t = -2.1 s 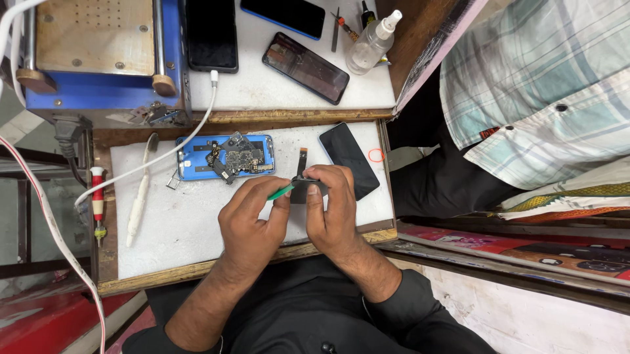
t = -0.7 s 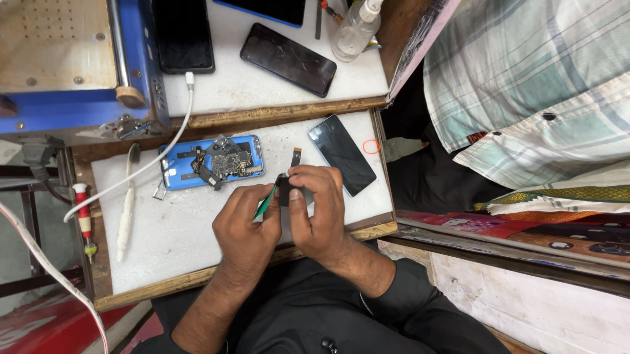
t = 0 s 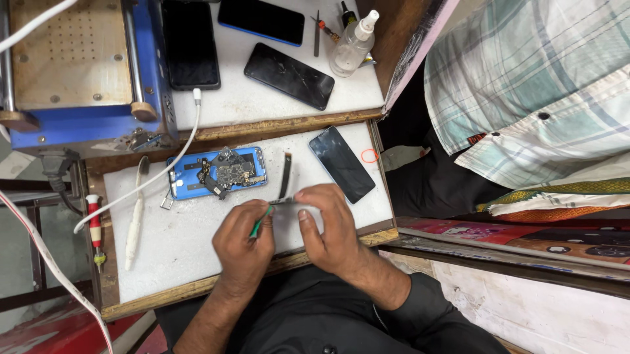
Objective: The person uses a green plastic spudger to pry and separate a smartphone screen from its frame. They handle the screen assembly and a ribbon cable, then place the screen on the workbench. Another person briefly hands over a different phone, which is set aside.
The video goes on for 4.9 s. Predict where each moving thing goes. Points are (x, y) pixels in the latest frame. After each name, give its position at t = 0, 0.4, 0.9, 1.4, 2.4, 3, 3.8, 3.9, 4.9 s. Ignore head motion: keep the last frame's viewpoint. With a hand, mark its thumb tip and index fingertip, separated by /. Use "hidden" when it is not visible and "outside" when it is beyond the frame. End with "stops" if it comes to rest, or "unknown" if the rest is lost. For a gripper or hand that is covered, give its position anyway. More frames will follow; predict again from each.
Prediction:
green plastic pry pick: (258, 226) (255, 251) (247, 258) (248, 257) (254, 259) (252, 258) (239, 237) (237, 235) (253, 220)
light blue smartphone: (342, 164) (342, 164) (338, 159) (380, 155) (358, 133) (358, 140) stops
phone screen panel with ribbon cable: (283, 204) (276, 220) (281, 215) (281, 213) (286, 213) (286, 214) (275, 214) (273, 214) (285, 209)
black-edged phone screen frame: (283, 202) (276, 218) (283, 213) (283, 211) (288, 211) (288, 212) (277, 211) (275, 211) (286, 207)
left hand: (271, 208)/(268, 206) (268, 225)/(264, 222) (266, 233)/(257, 227) (265, 233)/(256, 226) (271, 235)/(263, 230) (271, 236)/(262, 229) (253, 225)/(251, 215) (254, 225)/(254, 214) (272, 215)/(272, 206)
right hand: (303, 212)/(300, 196) (292, 217)/(284, 212) (333, 182)/(350, 147) (411, 157)/(367, 142) (343, 153)/(370, 133) (349, 161)/(367, 136) (264, 232)/(269, 209) (264, 230)/(273, 210) (279, 218)/(283, 209)

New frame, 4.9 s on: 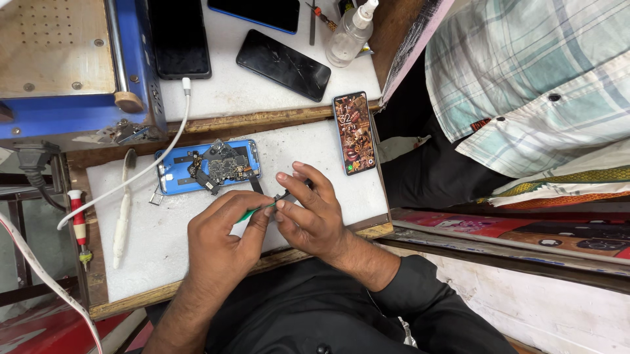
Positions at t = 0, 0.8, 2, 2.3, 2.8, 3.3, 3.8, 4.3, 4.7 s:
green plastic pry pick: (248, 214) (247, 225) (293, 219) (294, 217) (295, 219) (298, 213) (289, 217) stops
phone screen panel with ribbon cable: (281, 202) (278, 207) (292, 196) (293, 194) (291, 196) (296, 195) (292, 196) (289, 201) (289, 202)
black-edged phone screen frame: (282, 200) (280, 205) (294, 194) (295, 192) (293, 194) (297, 193) (294, 193) (291, 199) (291, 200)
left hand: (268, 209)/(268, 199) (269, 213)/(266, 204) (292, 213)/(285, 206) (292, 212)/(285, 205) (293, 218)/(285, 209) (294, 210)/(287, 198) (280, 213)/(277, 204) (285, 220)/(278, 209) (279, 217)/(277, 213)
right hand: (274, 211)/(279, 202) (301, 205)/(295, 202) (314, 194)/(309, 191) (314, 195)/(308, 191) (311, 199)/(306, 193) (309, 201)/(304, 195) (309, 198)/(307, 192) (307, 205)/(304, 200) (307, 206)/(304, 201)

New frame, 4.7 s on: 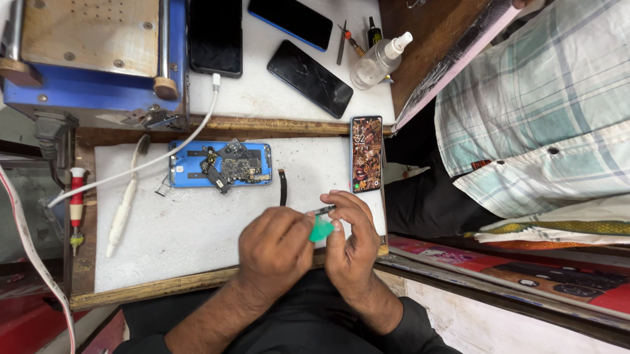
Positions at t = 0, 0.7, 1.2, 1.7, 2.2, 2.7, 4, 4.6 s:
green plastic pry pick: (321, 229) (301, 234) (282, 240) (254, 247) hidden hidden (274, 232) hidden
phone screen panel with ribbon cable: (319, 212) (306, 219) (295, 222) (281, 240) (273, 253) (270, 258) (297, 231) (302, 227)
black-edged phone screen frame: (321, 210) (308, 217) (296, 220) (281, 238) (273, 253) (270, 258) (297, 221) (302, 221)
left hand: (307, 225)/(308, 221) (287, 231)/(296, 219) (277, 238)/(278, 229) (251, 248)/(251, 240) (255, 252)/(246, 248) (251, 246)/(250, 241) (266, 233)/(272, 221) (286, 228)/(296, 221)
right hand: (335, 218)/(332, 213) (321, 226)/(316, 220) (303, 226)/(312, 222) (269, 230)/(276, 228) (264, 249)/(271, 245) (270, 261)/(277, 257) (311, 203)/(267, 208) (306, 198)/(257, 194)

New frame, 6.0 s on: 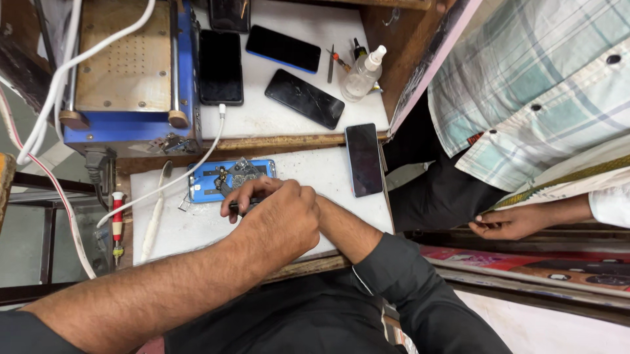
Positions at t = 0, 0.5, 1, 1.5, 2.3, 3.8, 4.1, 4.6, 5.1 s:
green plastic pry pick: hidden hidden hidden (290, 198) hidden hidden hidden hidden (312, 221)
phone screen panel with ribbon cable: (248, 206) (262, 200) (269, 212) (285, 192) (302, 205) (306, 198) (300, 195) (299, 195) (295, 196)
black-edged phone screen frame: (248, 206) (262, 200) (269, 212) (289, 187) (311, 206) (315, 196) (307, 195) (306, 195) (302, 192)
left hand: (275, 229)/(277, 227) (235, 225)/(227, 201) (295, 249)/(297, 232) (282, 225)/(288, 206) (292, 233)/(292, 233) (287, 238)/(287, 235) (293, 227)/(288, 230) (296, 226)/(291, 226) (312, 231)/(303, 233)
right hand: (262, 177)/(247, 211) (268, 162)/(256, 196) (285, 176)/(253, 210) (283, 168)/(278, 162) (298, 221)/(312, 205) (304, 193)/(312, 188) (294, 199)/(303, 184) (294, 206)/(307, 187) (308, 199)/(304, 194)

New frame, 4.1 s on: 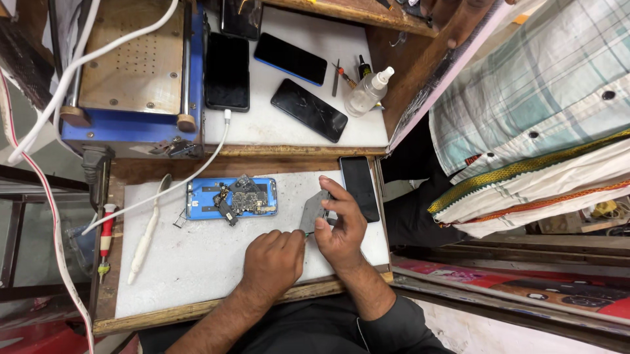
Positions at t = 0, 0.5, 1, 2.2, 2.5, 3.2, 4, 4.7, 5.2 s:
green plastic pry pick: hidden hidden (323, 237) (302, 205) (299, 201) (296, 212) hidden hidden (161, 201)
phone screen panel with ribbon cable: (315, 211) (315, 212) (309, 212) (315, 204) (313, 203) (312, 201) (306, 210) (310, 214) (323, 236)
black-edged phone screen frame: (322, 211) (323, 212) (316, 209) (322, 198) (319, 198) (314, 199) (307, 206) (308, 201) (318, 211)
left hand: (302, 242)/(298, 245) (310, 242)/(305, 242) (322, 248)/(314, 249) (293, 210)/(298, 200) (290, 210)/(294, 200) (290, 219)/(289, 210) (286, 229)/(284, 221) (277, 234)/(275, 233) (161, 210)/(152, 194)
right hand: (313, 216)/(322, 201) (313, 223)/(325, 204) (325, 216)/(321, 211) (341, 185)/(326, 173) (300, 206)/(317, 190) (293, 215)/(316, 201) (306, 214)/(323, 213) (312, 223)/(315, 203) (326, 261)/(324, 220)

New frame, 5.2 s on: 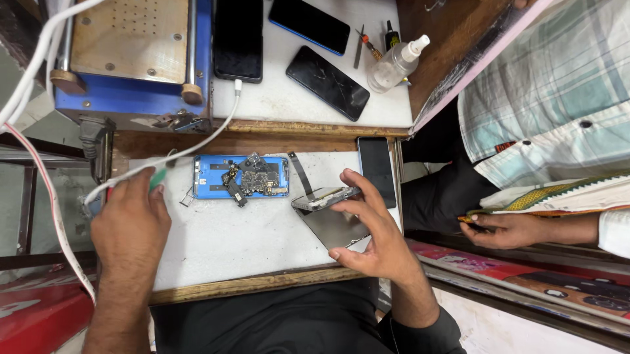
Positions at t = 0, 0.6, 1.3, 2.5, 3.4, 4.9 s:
phone screen panel with ribbon cable: (331, 225) (331, 230) (286, 241) (233, 191) (247, 192) (247, 192)
black-edged phone screen frame: (327, 199) (333, 189) (346, 174) (362, 176) (334, 217) (385, 207)
left hand: (157, 189)/(147, 171) (320, 253)/(330, 232) (251, 262)/(276, 246) (213, 201)/(211, 184) (294, 232)/(303, 221) (308, 229)/(304, 210)
right hand: (333, 253)/(333, 209) (344, 245)/(339, 194) (366, 183)/(376, 169) (393, 186)/(405, 170) (377, 205)/(359, 170) (439, 203)/(419, 160)

